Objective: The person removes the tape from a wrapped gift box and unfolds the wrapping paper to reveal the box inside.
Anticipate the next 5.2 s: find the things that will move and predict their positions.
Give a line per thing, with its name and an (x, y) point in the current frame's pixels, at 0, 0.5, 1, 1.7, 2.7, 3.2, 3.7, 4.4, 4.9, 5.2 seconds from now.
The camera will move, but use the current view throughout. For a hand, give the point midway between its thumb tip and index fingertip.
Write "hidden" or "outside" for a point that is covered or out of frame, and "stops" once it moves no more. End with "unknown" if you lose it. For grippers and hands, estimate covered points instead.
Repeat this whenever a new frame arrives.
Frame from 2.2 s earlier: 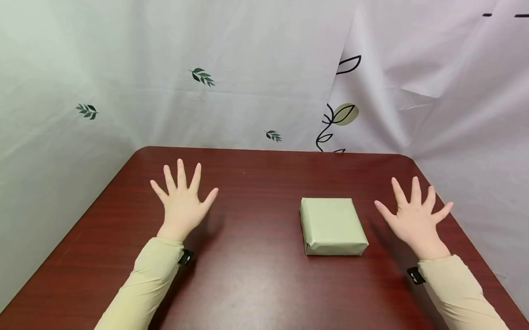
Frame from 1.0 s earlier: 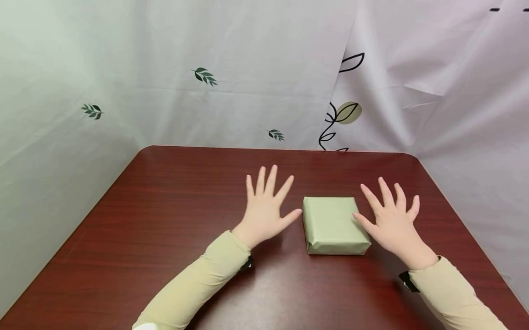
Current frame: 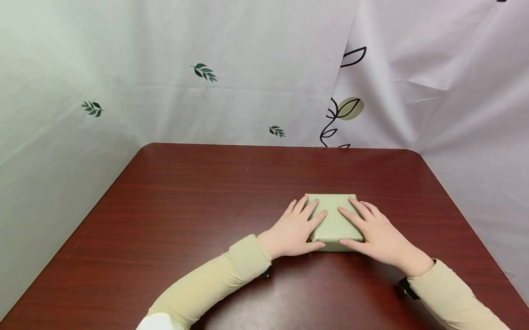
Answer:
gift box wrapped in light green paper: (335, 221) (335, 221) (335, 221) (339, 216) (335, 211) (332, 209) stops
left hand: (325, 230) (323, 232) (323, 232) (319, 236) (304, 210) (299, 189) (301, 193) stops
right hand: (339, 226) (341, 231) (341, 231) (348, 222) (364, 216) (359, 201) (356, 199) (352, 201) stops

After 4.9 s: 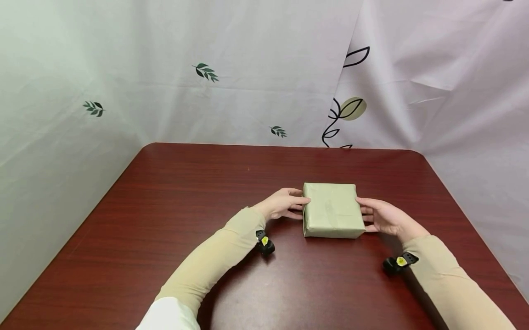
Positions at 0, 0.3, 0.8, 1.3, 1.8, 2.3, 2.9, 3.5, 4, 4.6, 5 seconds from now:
left hand: (304, 197) (304, 198) (300, 192) (314, 188) (341, 206) (341, 214) (342, 215) (348, 213) (363, 219) (363, 223) (363, 225)
right hand: (353, 203) (354, 203) (361, 198) (362, 197) (353, 205) (355, 206) (357, 208) (359, 208) (365, 207) (372, 211) (380, 221)

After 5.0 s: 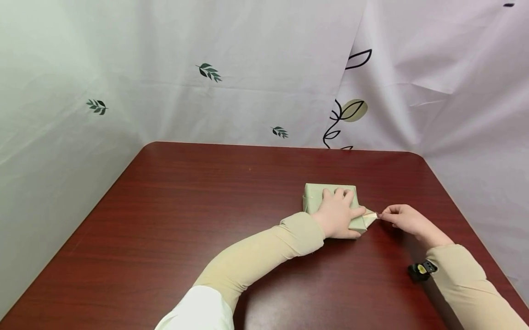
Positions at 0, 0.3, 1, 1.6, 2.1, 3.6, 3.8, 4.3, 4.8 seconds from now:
left hand: (363, 225) (363, 226) (363, 225) (363, 225) (363, 213) (308, 215) (312, 218) (323, 222) (333, 209)
right hand: (381, 222) (382, 222) (383, 217) (370, 202) (360, 203) (337, 198) (336, 194) (333, 188) (332, 186)

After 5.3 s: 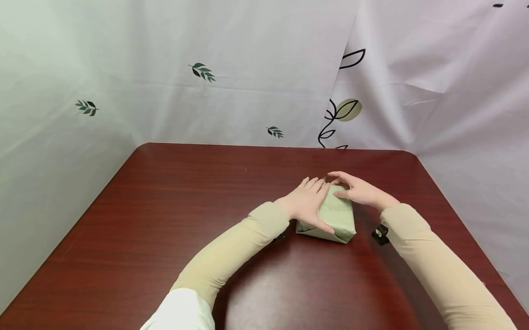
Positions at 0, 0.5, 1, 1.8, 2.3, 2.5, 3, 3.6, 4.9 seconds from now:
right hand: (329, 184) (340, 184) (329, 209) (329, 208) (330, 208) (332, 207) (338, 203) (350, 198) (356, 208)

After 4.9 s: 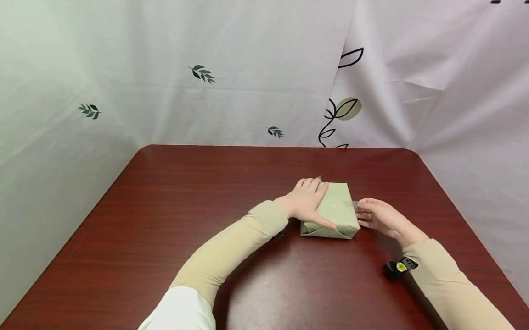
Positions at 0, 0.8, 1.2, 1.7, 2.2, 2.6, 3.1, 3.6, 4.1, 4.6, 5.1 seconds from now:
gift box wrapped in light green paper: (330, 210) (329, 210) (328, 209) (328, 209) (327, 211) (326, 208) (322, 204) stops
left hand: (330, 205) (330, 205) (328, 205) (315, 196) (310, 197) (310, 198) (319, 199) (330, 209) stops
right hand: (356, 206) (347, 224) (345, 222) (354, 211) (358, 207) (349, 205) (343, 199) stops

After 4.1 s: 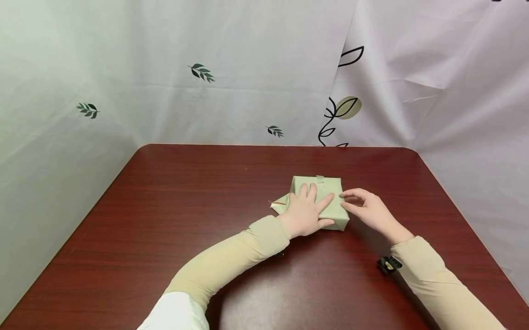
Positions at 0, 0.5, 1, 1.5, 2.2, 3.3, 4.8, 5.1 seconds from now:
left hand: (333, 209) (332, 210) (332, 210) (333, 209) (336, 203) (342, 199) stops
right hand: (340, 201) (339, 202) (341, 201) (343, 200) (349, 199) (355, 202) (353, 197) (343, 196)

